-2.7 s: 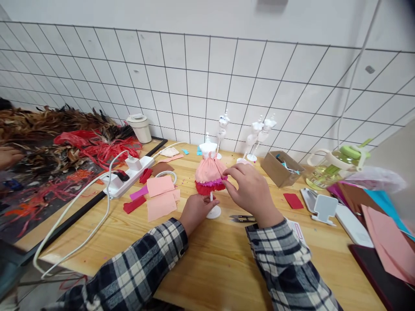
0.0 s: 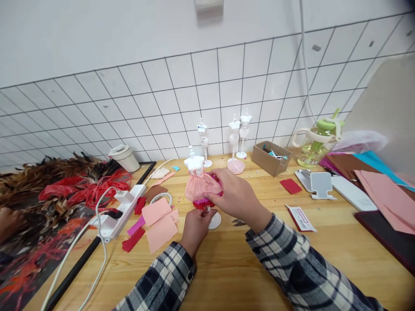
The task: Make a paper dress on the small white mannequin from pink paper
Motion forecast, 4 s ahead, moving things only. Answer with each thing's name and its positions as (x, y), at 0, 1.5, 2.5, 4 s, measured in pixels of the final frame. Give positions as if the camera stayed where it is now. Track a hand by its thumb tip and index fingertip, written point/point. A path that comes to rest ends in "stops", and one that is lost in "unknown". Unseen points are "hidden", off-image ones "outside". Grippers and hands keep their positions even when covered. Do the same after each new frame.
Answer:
small white mannequin with pink paper dress: (200, 186) (184, 186) (191, 186) (191, 180)
left hand: (214, 210)/(212, 218) (203, 203)/(204, 209) (206, 207)/(207, 215) (212, 206)/(214, 207)
right hand: (209, 194)/(210, 174) (202, 189)/(206, 197) (208, 185)/(203, 190) (212, 193)/(200, 183)

